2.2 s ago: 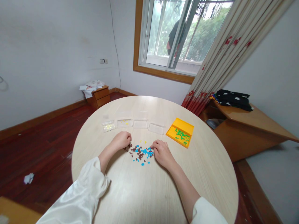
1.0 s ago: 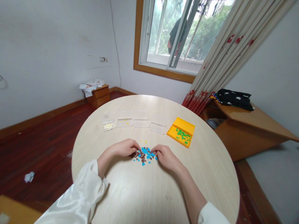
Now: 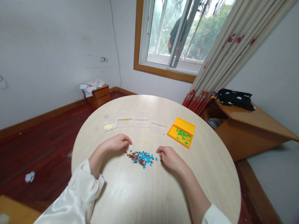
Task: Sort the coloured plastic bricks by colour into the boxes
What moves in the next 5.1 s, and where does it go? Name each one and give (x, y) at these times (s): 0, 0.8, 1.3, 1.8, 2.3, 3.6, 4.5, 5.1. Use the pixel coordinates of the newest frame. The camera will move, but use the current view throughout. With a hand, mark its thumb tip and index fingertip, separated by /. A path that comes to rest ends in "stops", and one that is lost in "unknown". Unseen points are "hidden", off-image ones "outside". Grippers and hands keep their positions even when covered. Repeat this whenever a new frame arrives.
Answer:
pile of blue and brown bricks: (142, 158) (143, 164) stops
small yellow brick: (146, 142) (146, 142) (146, 142) (145, 142) (144, 141) (141, 139) (120, 121) (123, 122)
left hand: (128, 144)/(132, 146) (135, 149)/(141, 151) (141, 142)/(143, 142) (141, 141)/(143, 141) (143, 141)/(145, 142) (140, 139)/(143, 139) (118, 121)/(119, 122) (144, 137)/(147, 137)
right hand: (163, 153)/(155, 154) (153, 150)/(146, 150) (149, 145)/(145, 144) (152, 147)/(145, 142) (154, 146)/(147, 142) stops

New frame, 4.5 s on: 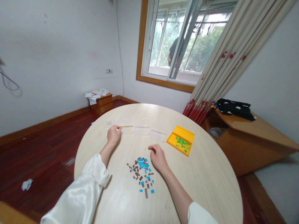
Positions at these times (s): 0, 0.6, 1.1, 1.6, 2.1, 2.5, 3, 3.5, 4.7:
small yellow brick: hidden hidden (145, 149) (144, 150) (142, 145) (123, 128) hidden hidden hidden
small yellow brick: hidden hidden hidden hidden hidden hidden hidden (143, 156) (126, 127)
left hand: (121, 128)/(121, 129) (144, 144)/(147, 144) (144, 148)/(146, 150) (143, 152)/(146, 151) (140, 144)/(142, 145) (123, 127)/(122, 127) (135, 139)/(133, 142) (137, 152)/(144, 157) (123, 127)/(122, 126)

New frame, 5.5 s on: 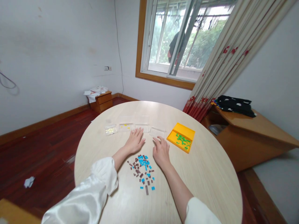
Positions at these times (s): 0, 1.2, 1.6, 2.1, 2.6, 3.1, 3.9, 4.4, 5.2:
clear plastic box: (142, 129) (142, 136) stops
left hand: (144, 139)/(144, 130) (141, 138)/(142, 140) (136, 140)/(138, 142) (137, 160)/(140, 159) (136, 156)/(139, 156) (133, 153)/(137, 154) (140, 158)/(141, 156) (141, 150)/(144, 150) (133, 152)/(139, 154)
right hand: (157, 147)/(153, 139) (159, 145)/(157, 138) (160, 146)/(158, 138) (155, 163)/(149, 165) (157, 162)/(152, 165) (160, 161)/(155, 162) (153, 162)/(146, 157) (155, 155)/(148, 153) (152, 157)/(143, 151)

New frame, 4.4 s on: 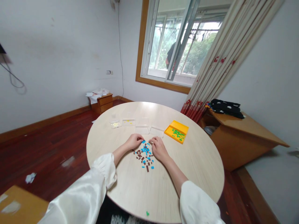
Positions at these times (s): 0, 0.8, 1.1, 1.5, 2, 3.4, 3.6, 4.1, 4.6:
left hand: (142, 140)/(144, 141) (135, 142)/(140, 143) (136, 142)/(140, 144) (138, 144)/(140, 144) (138, 139)/(139, 140) (134, 142)/(136, 143) (136, 143)/(137, 146) (138, 142)/(141, 143) (137, 142)/(142, 142)
right hand: (154, 144)/(148, 142) (151, 145)/(144, 141) (150, 146)/(144, 141) (150, 146)/(144, 141) (146, 146)/(142, 141) (152, 144)/(146, 141) (150, 145)/(145, 145) (150, 146)/(143, 143) (152, 145)/(146, 143)

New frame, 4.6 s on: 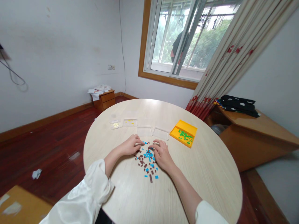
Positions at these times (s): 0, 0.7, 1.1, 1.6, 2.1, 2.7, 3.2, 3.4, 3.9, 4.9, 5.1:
small blue brick: (145, 143) (144, 143) (144, 143) (144, 143) (143, 142) (143, 143) (144, 142) (144, 142) (145, 141) (142, 128) (142, 128)
small brown brick: (149, 142) (149, 142) (150, 143) (152, 143) (153, 144) (154, 145) (157, 145) hidden hidden (163, 135) (162, 135)
left hand: (139, 146)/(145, 146) (139, 144)/(145, 142) (141, 145)/(147, 144) (142, 145)/(146, 143) (142, 144)/(145, 143) (143, 144)/(145, 144) (142, 142)/(143, 143) (143, 140)/(144, 142) (143, 142)/(145, 142) (141, 129)/(143, 128) (142, 130)/(144, 128)
right hand: (156, 149)/(149, 147) (156, 150)/(149, 145) (152, 149)/(147, 143) (151, 148)/(147, 143) (156, 147)/(151, 143) (156, 147)/(152, 145) (159, 145)/(157, 148) (159, 143)/(157, 146) (159, 143)/(155, 145) (165, 138)/(160, 132) (161, 143)/(156, 143)

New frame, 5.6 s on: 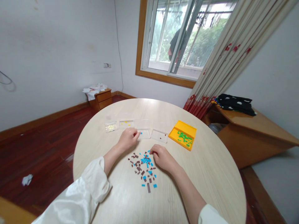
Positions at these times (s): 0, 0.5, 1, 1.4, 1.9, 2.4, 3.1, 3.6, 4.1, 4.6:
small blue brick: (146, 152) (147, 149) (145, 148) (143, 145) (141, 140) (139, 136) hidden hidden hidden hidden
small brown brick: hidden hidden hidden hidden (140, 149) (151, 146) (149, 150) (160, 139) (164, 134) (164, 137)
left hand: (139, 132)/(137, 138) (146, 149)/(150, 151) (145, 148)/(146, 151) (143, 146)/(144, 148) (140, 141)/(142, 143) (137, 136)/(139, 138) (137, 136)/(139, 137) (137, 135)/(139, 135) (137, 137)/(138, 138) (136, 140)/(135, 142)
right hand: (156, 153)/(150, 156) (158, 150)/(152, 152) (157, 152)/(150, 154) (154, 153)/(146, 154) (142, 160)/(133, 155) (156, 149)/(148, 146) (151, 149)/(147, 151) (162, 140)/(159, 140) (166, 138)/(164, 132) (162, 142)/(159, 137)

